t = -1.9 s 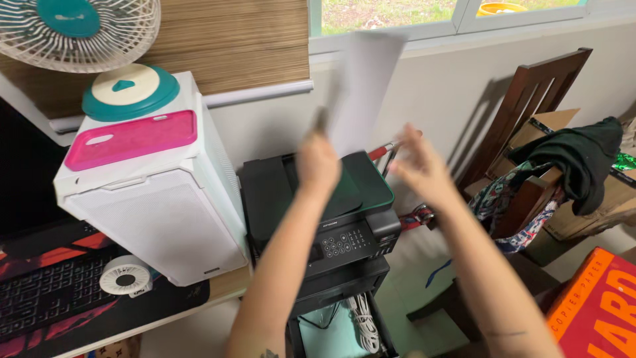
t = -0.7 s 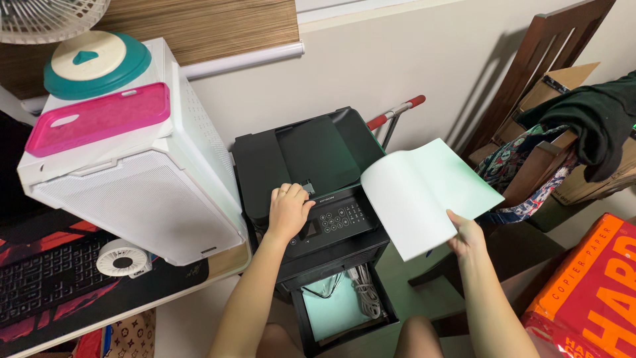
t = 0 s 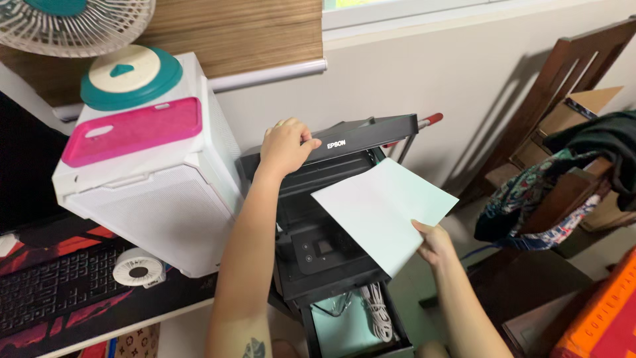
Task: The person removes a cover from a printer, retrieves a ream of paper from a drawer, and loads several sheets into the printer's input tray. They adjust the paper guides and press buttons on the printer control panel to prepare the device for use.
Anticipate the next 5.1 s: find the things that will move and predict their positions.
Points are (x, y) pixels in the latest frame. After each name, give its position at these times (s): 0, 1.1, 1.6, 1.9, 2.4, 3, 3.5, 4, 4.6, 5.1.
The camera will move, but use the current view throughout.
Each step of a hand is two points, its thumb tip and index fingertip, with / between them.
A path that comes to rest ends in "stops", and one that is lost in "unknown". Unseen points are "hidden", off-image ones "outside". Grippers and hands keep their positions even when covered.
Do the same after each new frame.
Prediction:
stack of white paper: (386, 211) (477, 212) (368, 197) (354, 187) (357, 202) (367, 201) (373, 205) (377, 209) (377, 212) (382, 209)
black printer scanner lid: (333, 144) (326, 182) (310, 231) stops
left hand: (319, 143)/(306, 144) (331, 213)/(322, 208) (373, 234)/(364, 197) (327, 205)/(344, 193) (319, 205)/(340, 198) (335, 205)/(356, 199) (344, 205)/(363, 200) (355, 210)/(368, 208) (355, 209)/(369, 211) (377, 220)/(372, 199)
right hand: (414, 221)/(413, 214) (492, 233)/(499, 217) (385, 222)/(381, 192) (337, 238)/(341, 202) (335, 243)/(345, 207) (351, 232)/(363, 200) (356, 234)/(370, 200) (361, 231)/(372, 204) (363, 234)/(375, 204) (370, 228)/(378, 201)

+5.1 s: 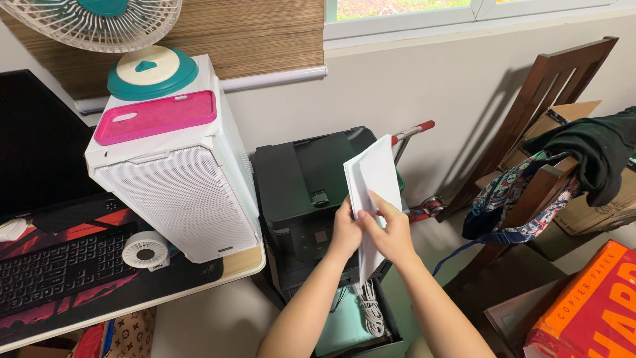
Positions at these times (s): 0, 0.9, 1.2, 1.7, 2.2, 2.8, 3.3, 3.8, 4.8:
stack of white paper: (374, 199) (282, 146) (269, 140) (309, 154) (310, 182) (319, 174) (325, 111) stops
white paper sheet: hidden (437, 142) (430, 121) (419, 137) (438, 149) (455, 189) (467, 226) (405, 211) (324, 184)
black printer scanner lid: (324, 176) (324, 176) (324, 176) (324, 176) (324, 176) (324, 176) (342, 166) (332, 114) (300, 84)
left hand: (369, 209)/(365, 191) (261, 165)/(237, 147) (262, 149)/(242, 133) (274, 148)/(266, 135) (272, 179)/(273, 150) (348, 206)/(343, 190) (339, 209)/(333, 207) (333, 147)/(318, 146) (335, 136)/(318, 136)
right hand: (362, 214)/(370, 191) (469, 113)/(471, 109) (475, 111)/(479, 101) (453, 133)/(456, 125) (481, 137)/(483, 127) (511, 161)/(507, 153) (482, 186)/(477, 183) (454, 205)/(448, 194) (329, 207)/(332, 190)

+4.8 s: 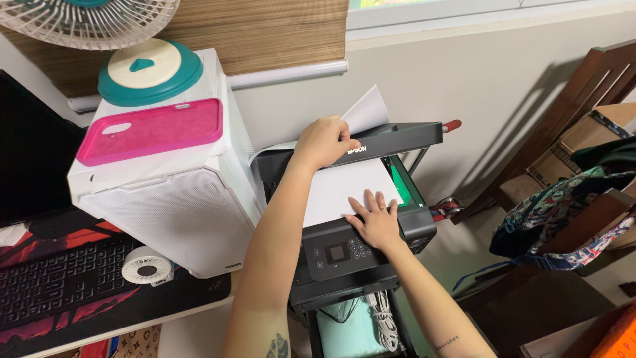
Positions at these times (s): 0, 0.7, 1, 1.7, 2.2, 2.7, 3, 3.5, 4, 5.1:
black printer scanner lid: (350, 147) (357, 152) (358, 154) (358, 154) (358, 156) (357, 157) (358, 155) (358, 155) (357, 155) (352, 188)
left hand: (361, 146)/(341, 145) (361, 151)/(341, 150) (362, 152)/(343, 151) (362, 154)/(344, 153) (362, 156)/(343, 156) (362, 157)/(343, 156) (362, 157)/(343, 157) (362, 157)/(344, 157) (362, 159)/(344, 158) (345, 219)/(336, 205)
right hand: (348, 218)/(351, 198) (362, 214)/(373, 193) (371, 213)/(382, 196) (380, 216)/(389, 202) (380, 217)/(387, 203) (382, 214)/(390, 200) (384, 213)/(394, 200) (388, 212)/(395, 202) (386, 213)/(394, 200) (329, 279)/(318, 250)

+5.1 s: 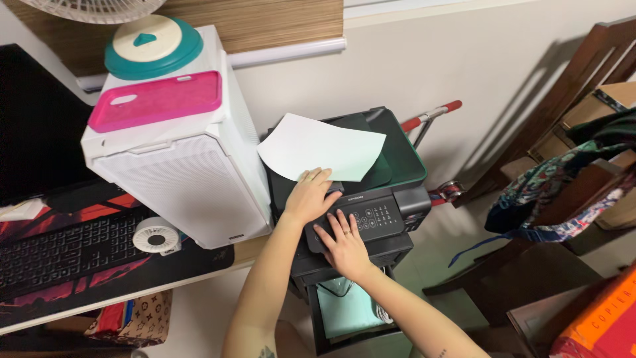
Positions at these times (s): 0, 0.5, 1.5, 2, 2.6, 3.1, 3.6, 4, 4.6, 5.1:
stack of white paper: (321, 149) (321, 149) (321, 149) (321, 149) (321, 149) (321, 149) (321, 149) (321, 149) (312, 150) (322, 114)
black plastic drawer: (356, 313) (356, 313) (356, 313) (357, 297) (344, 271) (350, 270) (350, 270) (350, 270) (350, 270) hidden
left hand: (340, 195)/(332, 182) (340, 194)/(329, 184) (343, 193)/(333, 179) (344, 187)/(335, 171) (344, 190)/(334, 175) (337, 199)/(333, 175) (334, 195)/(329, 168) (334, 197)/(329, 171) (335, 198)/(330, 173) (309, 140)/(322, 119)
right hand: (326, 253)/(314, 225) (340, 299)/(328, 291) (354, 302)/(361, 301) (358, 313)/(357, 324) (342, 279)/(342, 277) (377, 190)/(369, 178) (376, 175)/(378, 162) (377, 165)/(378, 149) (376, 167)/(377, 153) (375, 173)/(377, 156)

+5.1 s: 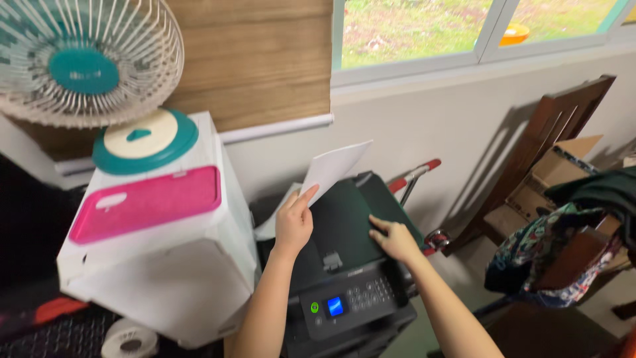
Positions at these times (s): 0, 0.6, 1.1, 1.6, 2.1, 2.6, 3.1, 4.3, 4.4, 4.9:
stack of white paper: (316, 182) (342, 179) (352, 163) (338, 160) (322, 122) (312, 133) (314, 140) (307, 150) (302, 155) (308, 160)
left hand: (303, 207)/(316, 186) (314, 181)/(317, 160) (316, 174)/(296, 143) (323, 204)/(322, 196) (289, 162)/(285, 161) (280, 168)/(276, 165) (286, 182)/(284, 179) (280, 183)/(276, 179) (277, 180)/(269, 174) (278, 175)/(274, 172)
right hand: (370, 232)/(370, 214) (374, 183)/(371, 169) (385, 167)/(387, 163) (375, 181)/(374, 170) (349, 147)/(349, 146) (338, 147)/(337, 149) (342, 157)/(341, 155) (341, 165)/(336, 160) stops

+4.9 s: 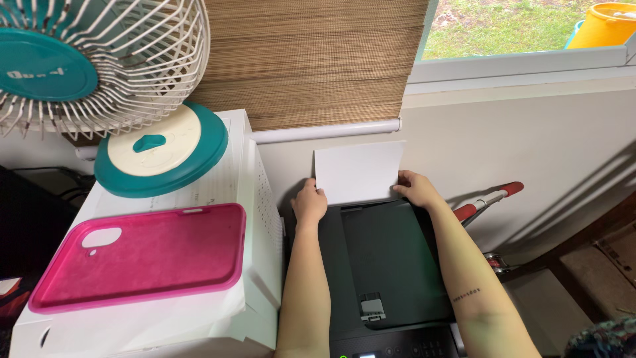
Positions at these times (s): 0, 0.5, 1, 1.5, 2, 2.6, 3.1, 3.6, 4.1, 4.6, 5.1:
stack of white paper: (358, 174) (358, 175) (415, 177) (419, 263) (406, 256) (416, 266) (397, 266) (392, 268) stops
white paper sheet: hidden hidden hidden hidden hidden hidden (417, 268) (426, 235) (394, 181) (377, 130) (373, 150)
left hand: (319, 189)/(315, 182) (327, 187)/(322, 185) (365, 174)/(361, 164) (346, 240)/(324, 209) (343, 232)/(344, 221) (361, 239)/(359, 230) (337, 229)/(323, 201) (400, 275)/(372, 222) (357, 167)/(354, 168) (323, 170)/(320, 172) (330, 186)/(329, 189)
right hand: (396, 187)/(396, 176) (425, 213)/(424, 191) (439, 201)/(459, 178) (443, 226)/(439, 221) (360, 234)/(365, 222) (364, 228)/(366, 227) (380, 223)/(381, 232) (467, 171)/(454, 177) (425, 177)/(438, 173) (402, 144)/(402, 150) (402, 158)/(403, 161)

